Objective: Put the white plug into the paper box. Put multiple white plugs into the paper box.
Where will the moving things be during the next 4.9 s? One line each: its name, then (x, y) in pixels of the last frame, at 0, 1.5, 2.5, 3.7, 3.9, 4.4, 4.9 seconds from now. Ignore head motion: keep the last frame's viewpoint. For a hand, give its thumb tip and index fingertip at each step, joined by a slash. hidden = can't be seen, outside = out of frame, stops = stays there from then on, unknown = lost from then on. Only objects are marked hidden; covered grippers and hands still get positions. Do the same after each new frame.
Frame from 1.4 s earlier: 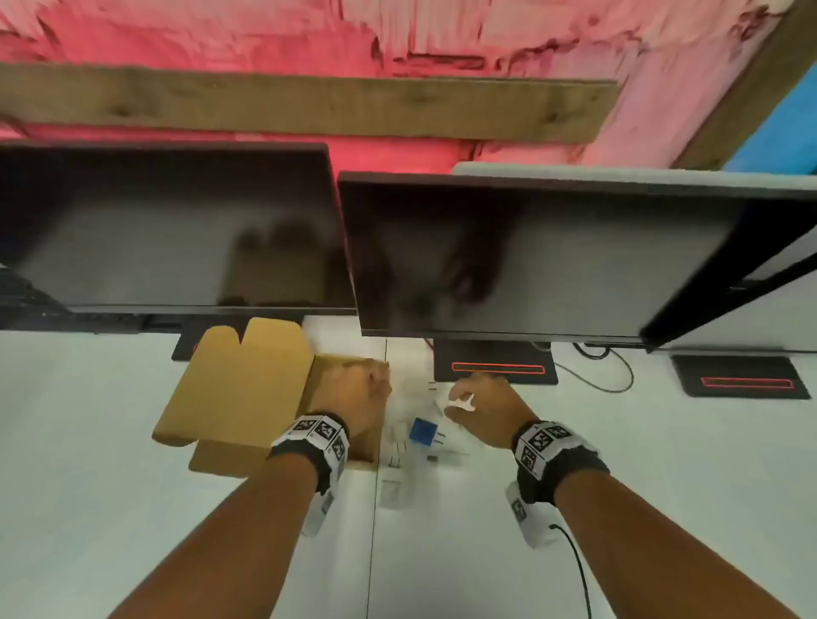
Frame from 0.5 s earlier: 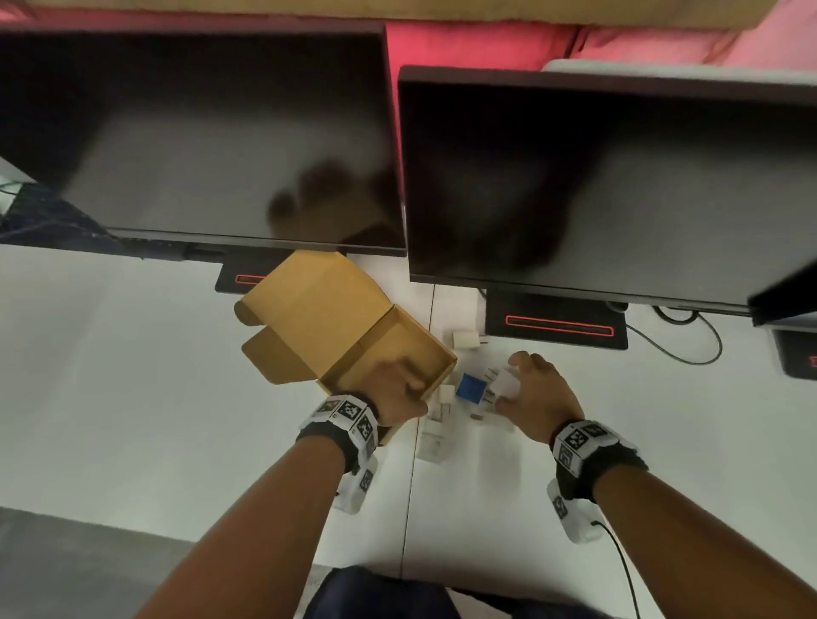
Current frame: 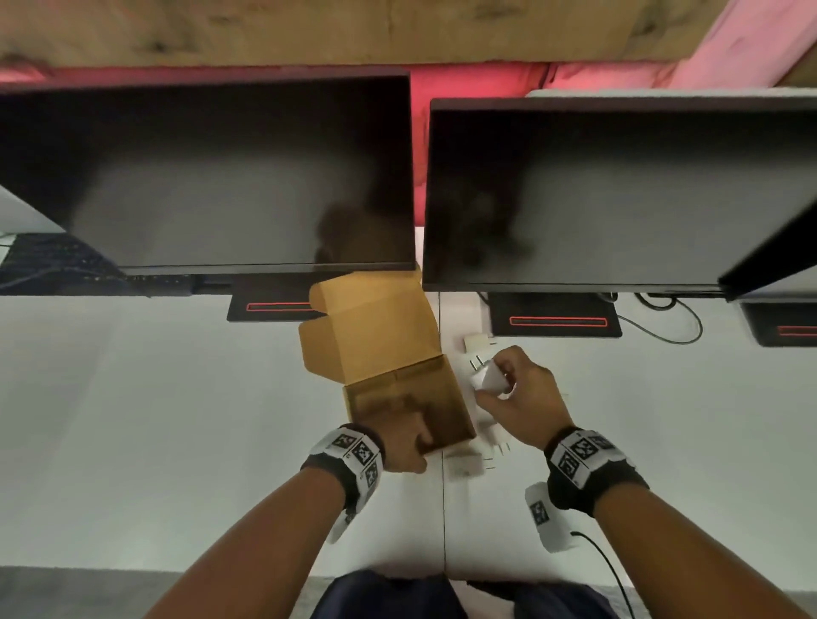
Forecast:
white plug: (489, 378) (395, 409) (375, 423) (367, 400) stops
white plug: (521, 414) (521, 414) (521, 414) (521, 414) (523, 414) (526, 415) (490, 380)
left hand: (421, 461)/(420, 457) (328, 362)/(331, 350) (328, 385)/(328, 368) (347, 382)/(341, 360) (358, 404)/(348, 390) (373, 406)/(366, 392) (369, 402)/(362, 400)
right hand: (477, 397)/(491, 371) (382, 425)/(392, 407) (381, 444)/(373, 417) (371, 429)/(366, 393) (424, 392)/(419, 381) (522, 432)/(511, 402) (491, 399)/(487, 378)

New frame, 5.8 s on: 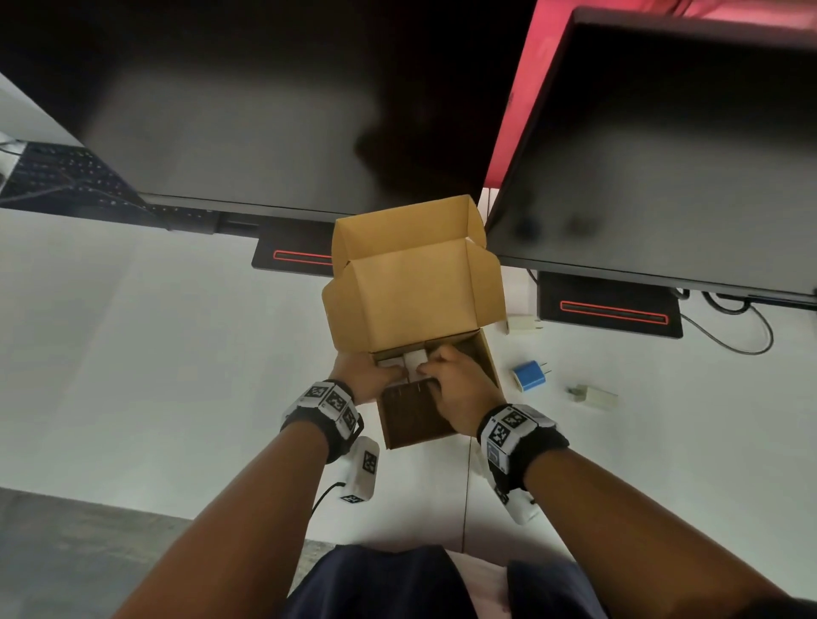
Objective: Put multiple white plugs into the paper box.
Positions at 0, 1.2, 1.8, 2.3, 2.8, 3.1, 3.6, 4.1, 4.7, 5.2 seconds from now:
white plug: (599, 397) (503, 358) (442, 356) stops
white plug: (497, 457) (497, 457) (497, 457) (497, 457) (497, 457) (502, 458) (479, 371) (464, 346) stops
left hand: (401, 373)/(396, 360) (409, 367)/(392, 363) (408, 367)/(393, 351) (407, 365)/(390, 350) (406, 367)/(392, 353) (408, 366)/(393, 350) (419, 375)/(399, 356) (421, 374)/(397, 354) (400, 384)/(394, 372) (391, 383)/(385, 378)
right hand: (428, 380)/(417, 367) (492, 366)/(499, 350) (454, 385)/(444, 368) (462, 366)/(463, 361) (515, 422)/(517, 404) (496, 475)/(490, 442) (469, 384)/(486, 371) (462, 380)/(465, 367) (538, 346)/(523, 321) (522, 345)/(521, 327)

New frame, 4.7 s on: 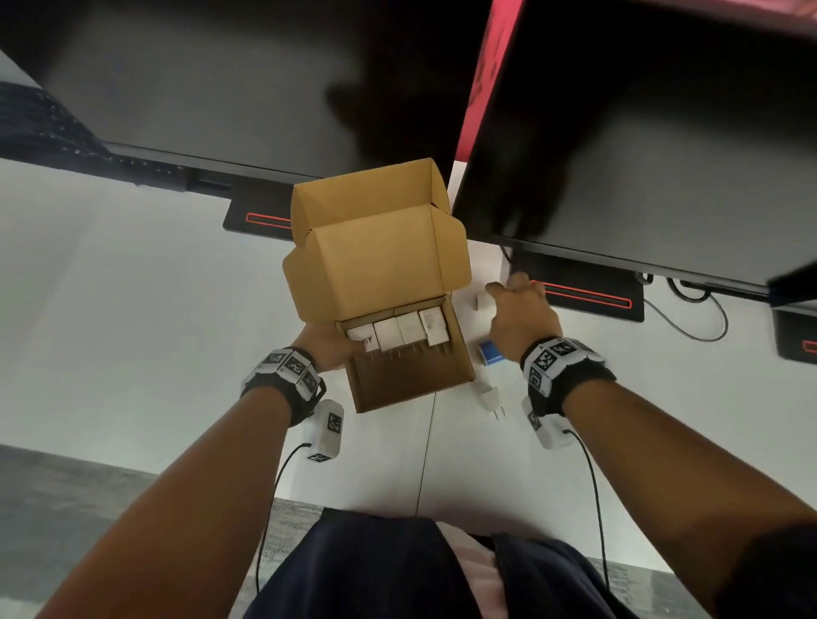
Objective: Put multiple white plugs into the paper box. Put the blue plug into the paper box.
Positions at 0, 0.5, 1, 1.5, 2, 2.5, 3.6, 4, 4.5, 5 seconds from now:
white plug: (485, 300) (485, 312) (416, 337) (379, 377) (378, 373) (375, 379) stops
blue plug: (490, 352) (490, 352) (490, 352) (490, 352) (490, 352) (490, 352) (442, 336) (400, 369) stops
right hand: (504, 322)/(492, 298) (489, 321)/(490, 303) (408, 349)/(398, 317) (378, 387)/(386, 389) (374, 377)/(384, 377) (384, 383)/(384, 392) (438, 361)/(432, 323) (404, 385)/(385, 358) (401, 380)/(394, 362) (450, 332)/(449, 334)

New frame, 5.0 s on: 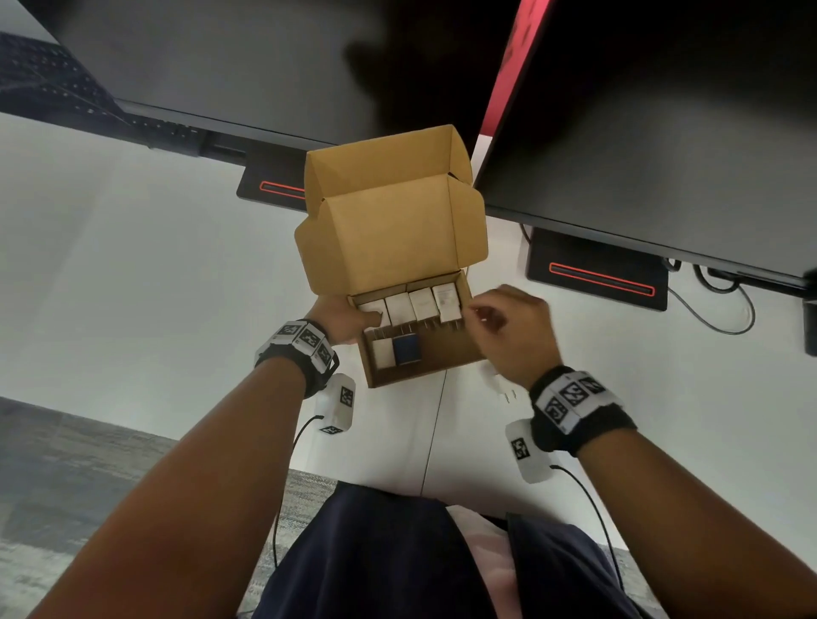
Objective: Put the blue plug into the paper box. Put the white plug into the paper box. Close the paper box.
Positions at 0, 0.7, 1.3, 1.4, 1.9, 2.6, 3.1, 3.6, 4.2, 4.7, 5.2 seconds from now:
brown cardboard box: (402, 279) (402, 279) (402, 279) (402, 279) (402, 279) (402, 279) (402, 279) (402, 309) (410, 346) (410, 348) (413, 339)
small white plug: (503, 384) (524, 351) (433, 336) (431, 338) (424, 340) (425, 342) (422, 350) (422, 350) hidden hidden hidden
left hand: (375, 321)/(369, 318) (381, 319)/(367, 318) (383, 319)/(379, 309) (382, 318)/(379, 307) (382, 319)/(378, 306) (382, 320)/(377, 312) (323, 309)/(338, 290) (309, 259)/(333, 276) (364, 326)/(335, 327) (366, 377)/(359, 355) (367, 359)/(374, 343)
right hand: (466, 311)/(464, 312) (508, 354)/(516, 347) (429, 336)/(438, 336) (426, 339)/(435, 339) (414, 349)/(432, 344) (415, 350)/(432, 346) (482, 259)/(497, 234) (514, 230)/(457, 263) (458, 342)/(468, 355) (458, 394)/(464, 389) (455, 385)/(462, 381)

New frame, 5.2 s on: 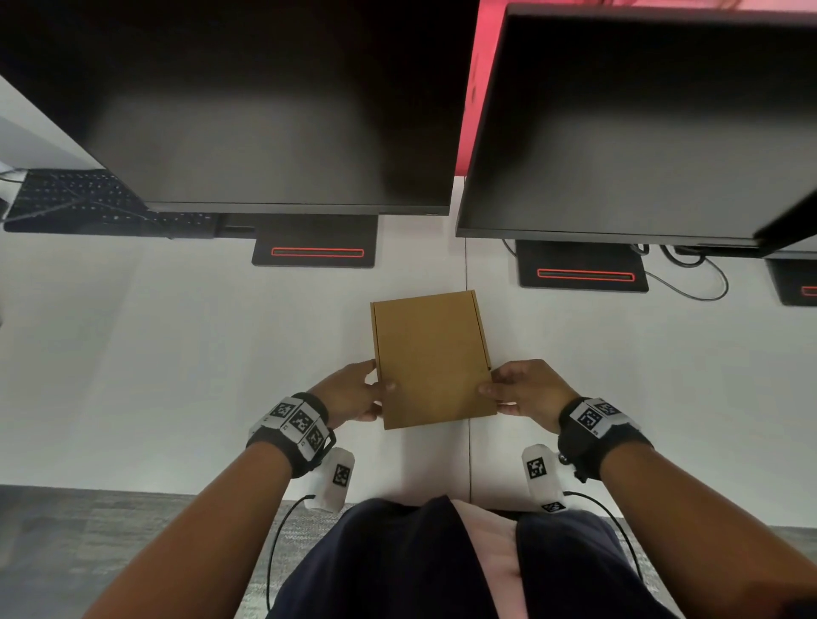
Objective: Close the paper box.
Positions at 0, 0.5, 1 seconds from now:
brown cardboard box: (433, 359) (430, 344) (448, 310)
left hand: (396, 382)/(398, 369) (394, 379)/(375, 303) (412, 353)/(415, 295)
right hand: (480, 391)/(485, 387) (477, 379)/(492, 351) (491, 355)/(488, 325)

